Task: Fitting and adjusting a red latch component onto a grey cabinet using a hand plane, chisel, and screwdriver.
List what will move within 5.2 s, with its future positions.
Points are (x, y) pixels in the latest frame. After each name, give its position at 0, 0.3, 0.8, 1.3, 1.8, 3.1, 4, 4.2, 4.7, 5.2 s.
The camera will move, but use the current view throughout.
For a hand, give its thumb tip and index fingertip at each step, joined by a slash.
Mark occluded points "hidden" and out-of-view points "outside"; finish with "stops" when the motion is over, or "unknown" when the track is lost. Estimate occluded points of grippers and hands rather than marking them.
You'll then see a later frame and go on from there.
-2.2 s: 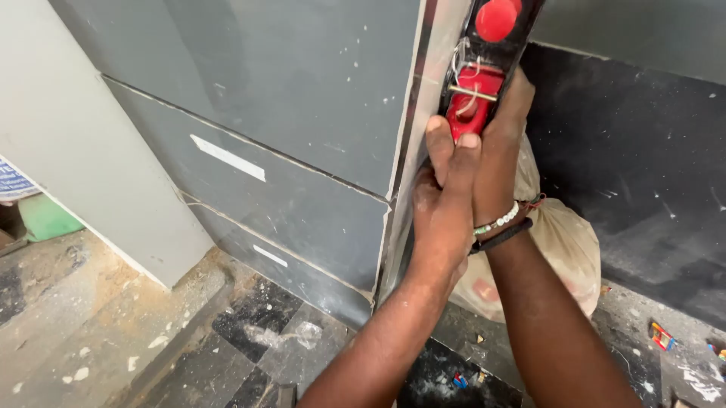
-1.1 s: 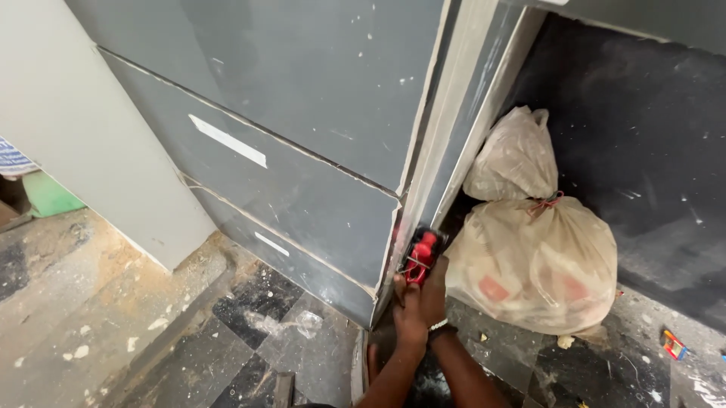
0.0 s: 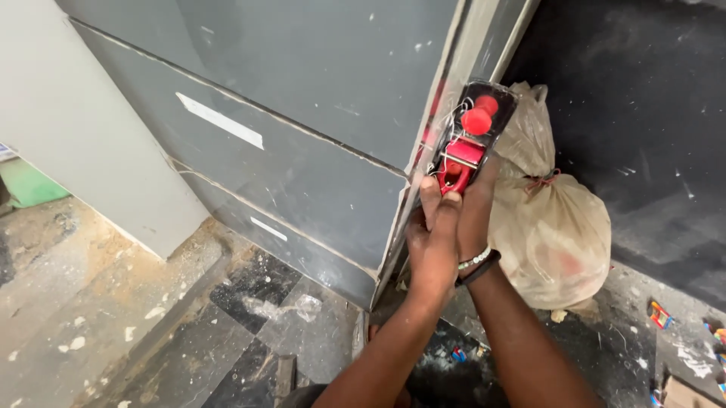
red and black hand plane: (471, 142) (497, 101) outside (456, 164) (418, 244) (538, 17) (415, 260) (424, 249) (453, 191) (500, 102)
tangle of white shavings: hidden hidden hidden hidden hidden hidden hidden hidden (426, 214) (460, 136)
left hand: (451, 198)/(450, 193) (474, 161)/(471, 152) (518, 81)/(518, 90) (438, 206)/(436, 188) (412, 267)/(404, 257) (520, 87)/(506, 85) (409, 274)/(405, 277) (417, 268)/(405, 269) (442, 224)/(434, 220) (487, 148)/(483, 150)
right hand: (428, 178)/(463, 153) (449, 143)/(488, 120) (486, 56)/(532, 34) (426, 195)/(460, 172) (409, 258)/(428, 243) (494, 74)/(518, 50) (407, 265)/(420, 255) (425, 253)/(422, 249) (423, 219)/(458, 191) (457, 143)/(495, 122)

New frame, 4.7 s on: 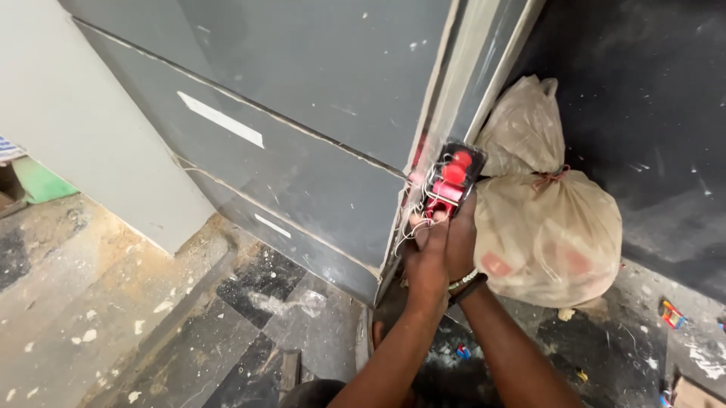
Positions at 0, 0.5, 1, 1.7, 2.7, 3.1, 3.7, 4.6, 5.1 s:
red and black hand plane: (449, 186) (494, 95) (529, 7) (494, 31) (436, 204) (455, 169) (509, 38) (481, 94) (435, 221)
tangle of white shavings: (422, 210) (453, 131) (486, 38) (471, 51) (415, 234) (432, 197) (474, 77) (449, 138) (422, 241)
left hand: (438, 221)/(431, 216) (479, 145)/(478, 145) (524, 54)/(521, 52) (506, 76)/(502, 79) (431, 231)/(417, 225) (449, 199)/(440, 194) (499, 89)/(502, 86) (467, 147)/(457, 135) (428, 248)/(428, 241)
right hand: (418, 215)/(454, 187) (450, 139)/(490, 116) (500, 49)/(527, 26) (492, 41)/(518, 10) (433, 208)/(431, 197) (450, 182)/(451, 167) (505, 70)/(488, 71) (457, 143)/(475, 116) (428, 233)/(442, 211)

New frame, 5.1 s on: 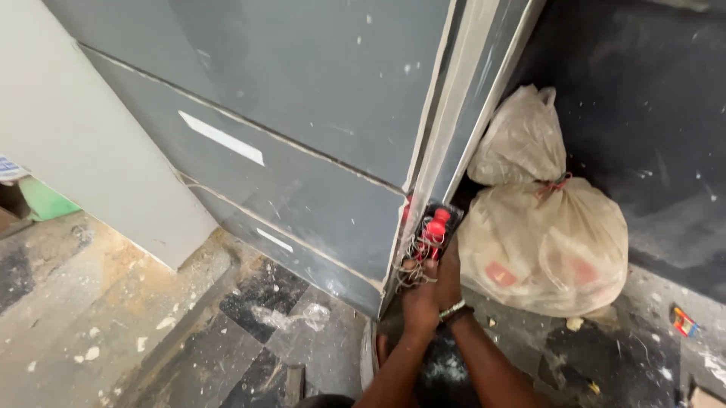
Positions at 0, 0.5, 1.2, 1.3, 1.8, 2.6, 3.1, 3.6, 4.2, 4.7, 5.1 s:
red and black hand plane: (431, 238) (450, 199) (522, 40) (525, 32) (517, 98) (457, 295) (446, 304) (484, 301) (475, 304) (471, 307) (462, 304)
tangle of white shavings: (419, 258) (433, 226) (516, 68) (519, 60) (506, 131) (450, 299) (441, 310) (434, 302) hidden hidden hidden
left hand: (425, 265)/(425, 258) (445, 231)/(439, 224) (522, 100)/(505, 107) (526, 91)/(508, 98) (511, 190)/(503, 170) (452, 313)/(426, 295) (432, 304)/(426, 305) (420, 292)/(420, 291) (461, 331)/(448, 301) (427, 302)/(415, 294) (474, 316)/(468, 317)
right hand: (425, 251)/(439, 227) (448, 212)/(446, 201) (473, 90)/(520, 55) (482, 84)/(517, 53) (478, 162)/(522, 115) (445, 317)/(459, 307) (438, 326)/(457, 313) (484, 309)/(482, 312) (488, 313)/(474, 312) (489, 315)/(474, 309) (469, 335)/(479, 315)

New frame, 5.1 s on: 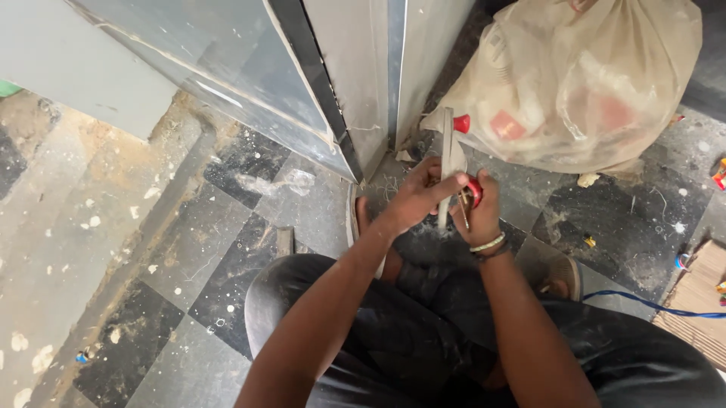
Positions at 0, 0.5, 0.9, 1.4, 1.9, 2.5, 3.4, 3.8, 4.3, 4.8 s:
red and black hand plane: (451, 164) (413, 152) (457, 173) (478, 172) (480, 173) (484, 170) (487, 172) (488, 171) (497, 162) (508, 150)
small red, yellow and green wrapper: (429, 164) (429, 164) (429, 164) (429, 164) (429, 164) (429, 164) (421, 247) stops
left hand: (464, 177)/(461, 179) (437, 166)/(417, 166) (451, 211)/(443, 183) (438, 212)/(429, 193) (439, 184)/(426, 155) (435, 204)/(435, 200) (430, 229)/(428, 218) (444, 237)/(435, 211) (428, 222)/(426, 219) (443, 227)/(428, 189)
right hand: (453, 201)/(473, 177) (471, 165)/(459, 167) (455, 176)/(452, 172) (473, 176)/(478, 167) (474, 176)/(480, 168) (479, 172)/(483, 169) (482, 174)/(487, 169) (483, 174)/(487, 170) (490, 170)/(493, 159) (501, 159)/(508, 137)

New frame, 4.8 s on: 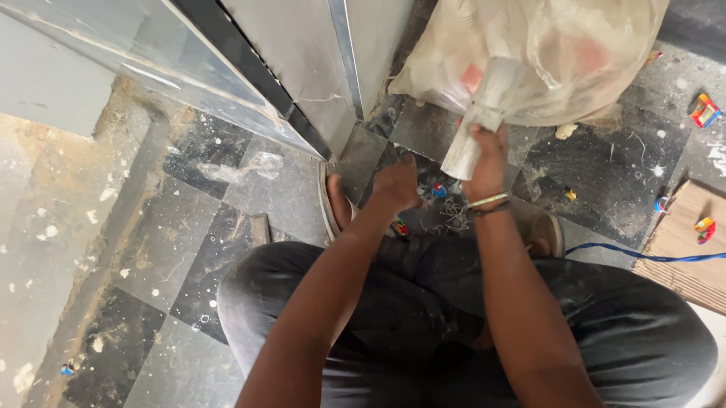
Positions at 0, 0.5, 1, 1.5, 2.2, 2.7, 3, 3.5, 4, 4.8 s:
red and black hand plane: (482, 118) (466, 124) (458, 131) (459, 160) (437, 153) (403, 127) (445, 103) (424, 57) (406, 46) (345, 81)
left hand: (426, 205)/(406, 167) (406, 64)/(380, 51) (415, 72)/outside (380, 157)/(334, 83) outside unknown
right hand: (476, 129)/(481, 104) (462, 132)/(465, 118) (453, 136)/(456, 128) (456, 160)/(455, 151) (435, 152)/(429, 147) (396, 129)/(393, 116) (441, 105)/(439, 91) (447, 71)/(424, 59) (376, 85)/(417, 43) (318, 95)/(354, 65)

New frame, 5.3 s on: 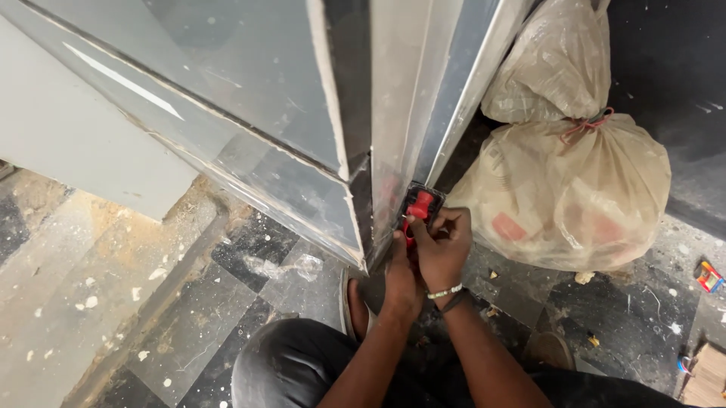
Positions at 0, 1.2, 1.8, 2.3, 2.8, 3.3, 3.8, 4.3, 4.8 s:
red and black hand plane: (416, 215) (422, 217) (437, 195) (449, 166) (476, 122) (487, 76) (492, 74) outside outside
left hand: (396, 238)/(419, 233) (419, 235)/(419, 236) (432, 219)/(426, 236) (435, 205)/(454, 231) (457, 177)/(476, 214) (465, 154)/(487, 182) (469, 153)/(478, 206) (501, 86)/(506, 168) (511, 67)/(532, 117)
right hand: (410, 220)/(435, 218) (439, 209)/(452, 162) (464, 182)/(486, 125) (491, 138)/(518, 65) (547, 62)/outside outside (584, 58)/(494, 17) outside outside

